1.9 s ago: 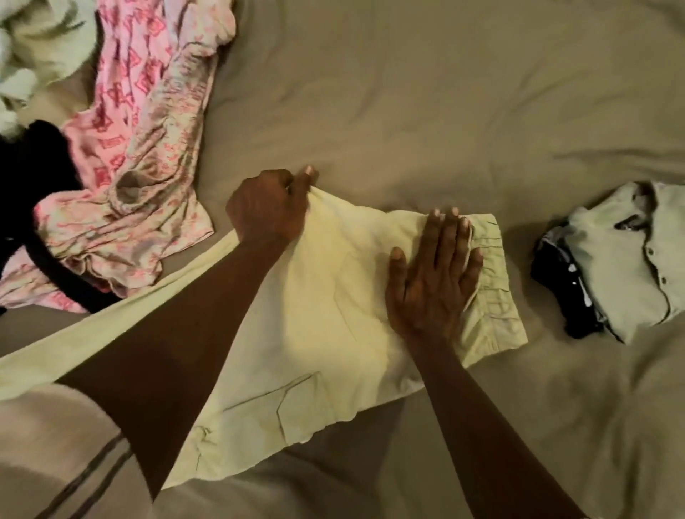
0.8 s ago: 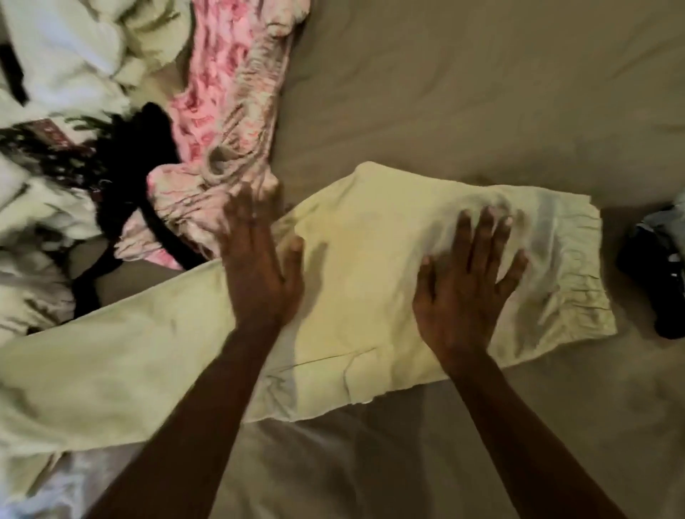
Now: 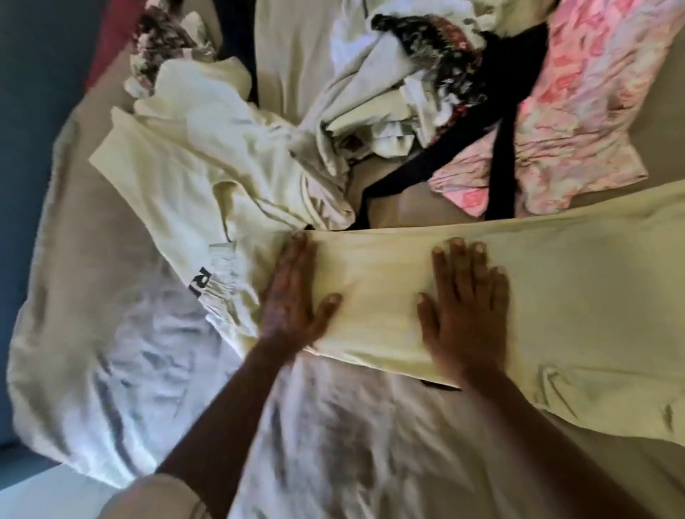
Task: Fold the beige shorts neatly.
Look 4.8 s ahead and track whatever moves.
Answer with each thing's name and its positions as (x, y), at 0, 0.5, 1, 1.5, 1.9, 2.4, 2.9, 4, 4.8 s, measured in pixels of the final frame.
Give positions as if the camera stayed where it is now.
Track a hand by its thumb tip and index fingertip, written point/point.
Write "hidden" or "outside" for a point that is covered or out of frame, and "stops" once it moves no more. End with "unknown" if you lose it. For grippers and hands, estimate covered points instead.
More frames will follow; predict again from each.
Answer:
beige cargo trousers: (567, 310) (546, 310) (562, 314) (658, 327) outside outside outside outside (681, 345)
left hand: (335, 291)/(306, 246) (248, 280)/(229, 279) (244, 305)/(215, 287) (537, 298)/(482, 281) outside (627, 333)/(601, 299) (476, 363)/(471, 361) (490, 395)/(466, 375) (448, 399)/(446, 391)
right hand: (426, 297)/(446, 250) (424, 296)/(443, 249) (424, 296)/(442, 251) (535, 268)/(501, 264) outside outside (482, 216)/(493, 206) (512, 423)/(511, 404) (453, 258)/(476, 253)

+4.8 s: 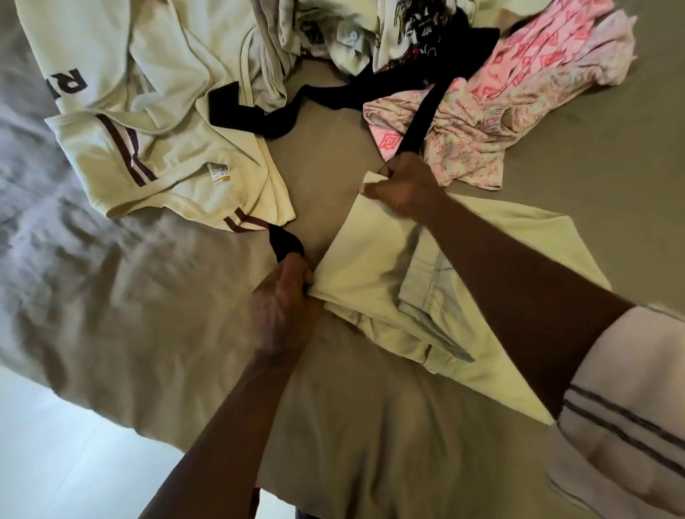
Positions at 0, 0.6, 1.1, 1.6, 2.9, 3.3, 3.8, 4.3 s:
beige cargo trousers: (471, 294) (508, 293) (528, 310) outside (645, 376) (621, 378) (628, 393) (639, 404)
left hand: (302, 294)/(304, 284) (426, 299)/(422, 255) (375, 225)/(338, 185) (594, 288)/(567, 240) (494, 359)/(497, 354) (458, 389)/(464, 382) (540, 256)/(525, 254) outside/(674, 337)
right hand: (357, 187)/(377, 190) (464, 291)/(509, 288) (439, 294)/(483, 273) (547, 305)/(506, 286) (498, 405)/(494, 407) (512, 401)/(501, 392) (515, 416)/(507, 417) (658, 459)/(624, 448)

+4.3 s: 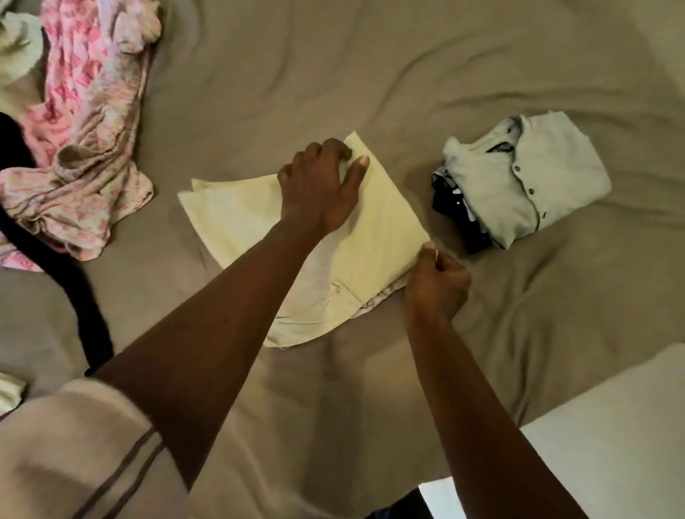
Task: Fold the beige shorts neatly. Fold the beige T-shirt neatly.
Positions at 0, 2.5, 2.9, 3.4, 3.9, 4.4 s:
left hand: (362, 159)/(346, 157) (97, 407)/(69, 391) (6, 422)/outside outside unknown
right hand: (434, 243)/(420, 258) (279, 286)/(276, 237) outside outside unknown

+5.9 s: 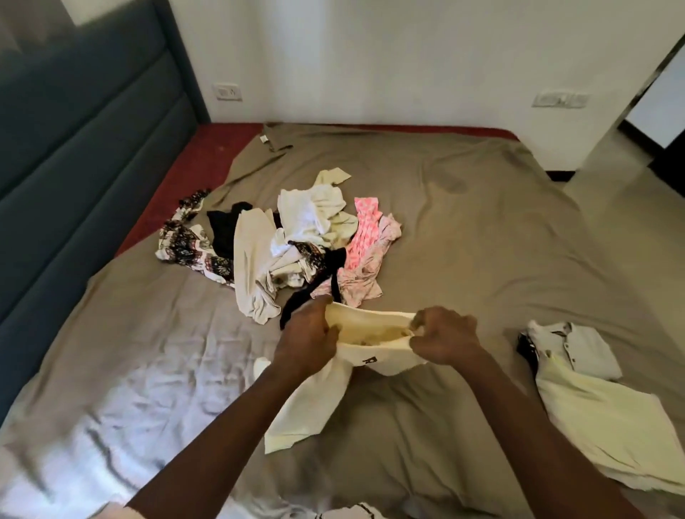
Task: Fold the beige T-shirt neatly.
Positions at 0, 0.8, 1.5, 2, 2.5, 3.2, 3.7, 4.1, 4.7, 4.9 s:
cream sleeveless T-shirt with maroon stripes: (337, 358) (339, 390) (355, 363) (378, 344) (390, 306) (407, 316) (445, 214) (375, 318) (370, 354) (369, 348)
left hand: (334, 325)/(331, 302) (318, 321)/(321, 289) (341, 360)/(349, 358) (365, 333)/(370, 344) (304, 241)/(313, 242) (327, 271)/(327, 265) (351, 146)/(356, 140) (291, 362)/(298, 351) (287, 473)/(288, 451) (295, 439)/(290, 440)
right hand: (409, 339)/(413, 336) (347, 316)/(361, 333) (394, 294)/(393, 288) (402, 285)/(385, 276) (483, 267)/(481, 253) (504, 294)/(507, 272) (577, 166)/(598, 162) (444, 405)/(435, 392) (417, 461)/(410, 451) (410, 423)/(408, 422)

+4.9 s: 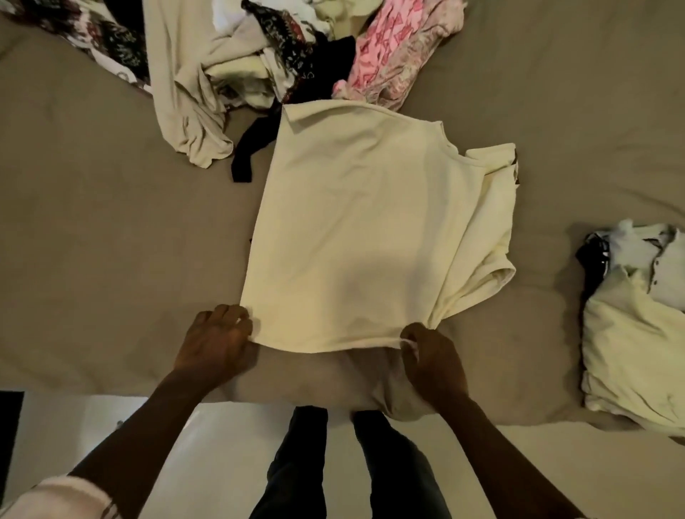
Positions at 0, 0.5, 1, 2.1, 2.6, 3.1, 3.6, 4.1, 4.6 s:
cream sleeveless T-shirt with maroon stripes: (369, 230) (381, 207) (387, 207) (382, 219) (386, 232) (385, 232) (390, 229) (448, 243) (464, 253)
left hand: (244, 346)/(239, 342) (279, 231)/(266, 215) (262, 242)/(248, 222) (285, 157)/(287, 148) (286, 168)/(265, 158) (304, 208)/(305, 192) (357, 235)/(363, 213) (512, 172)/(486, 148) (561, 188)/(553, 171)
right hand: (408, 344)/(405, 341) (421, 257)/(435, 239) (422, 252)/(438, 240) (445, 159)/(449, 150) (414, 206)/(419, 182) (412, 248)/(424, 229) (484, 242)/(515, 241) (507, 289)/(523, 285) (530, 318)/(539, 323)

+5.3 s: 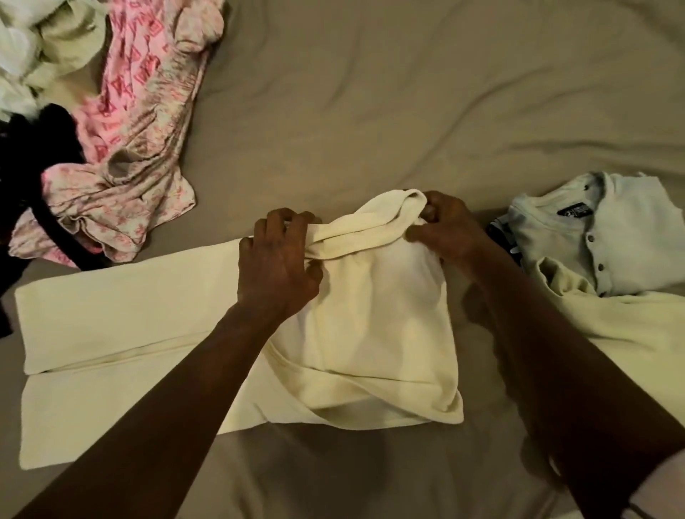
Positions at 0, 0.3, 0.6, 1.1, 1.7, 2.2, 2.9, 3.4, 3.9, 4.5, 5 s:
cream sleeveless T-shirt with maroon stripes: (268, 337) (274, 332) (275, 333) (278, 331) (275, 330) (265, 339) (256, 343) (256, 337) (251, 333) (296, 329) (314, 330)
left hand: (313, 267)/(309, 222) (298, 257)/(309, 237) (300, 261)/(319, 236) (308, 266)/(322, 243) (313, 283)/(324, 263) (345, 431)/(354, 391) (354, 340)/(342, 325) (324, 414)/(308, 395) (309, 351)/(295, 342) (422, 228)/(411, 202) (435, 216)/(450, 208)
right hand: (409, 238)/(407, 212) (465, 213)/(484, 197) (427, 192)/(440, 181) (450, 198)/(469, 190) (464, 203)/(464, 209) (462, 382)/(496, 360) (454, 368)/(466, 340) (472, 327)/(477, 332) (483, 316)/(484, 329) (478, 334)/(454, 362) (510, 351)/(502, 344)

